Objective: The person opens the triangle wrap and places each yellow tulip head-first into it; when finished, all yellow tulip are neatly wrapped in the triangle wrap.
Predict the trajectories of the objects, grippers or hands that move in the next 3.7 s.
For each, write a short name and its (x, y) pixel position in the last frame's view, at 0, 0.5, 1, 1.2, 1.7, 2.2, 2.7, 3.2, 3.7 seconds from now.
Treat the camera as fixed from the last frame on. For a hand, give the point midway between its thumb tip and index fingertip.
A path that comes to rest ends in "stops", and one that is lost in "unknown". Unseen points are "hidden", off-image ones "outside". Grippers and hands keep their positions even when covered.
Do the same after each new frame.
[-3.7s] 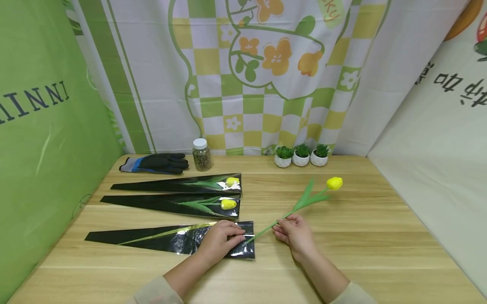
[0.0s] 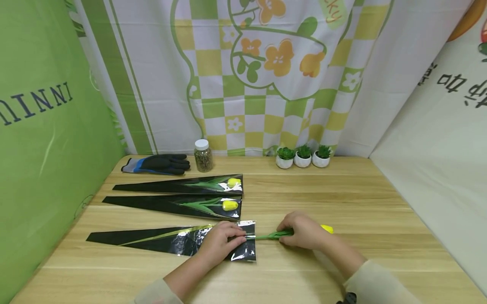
yellow tulip with green stem: (274, 236) (261, 239) (257, 240) (257, 240) (256, 240) (246, 240) (226, 240) (211, 241) (200, 242)
right hand: (282, 236) (269, 238) (275, 229) (291, 223) (312, 237) (302, 239) (282, 240) (266, 241) (256, 241)

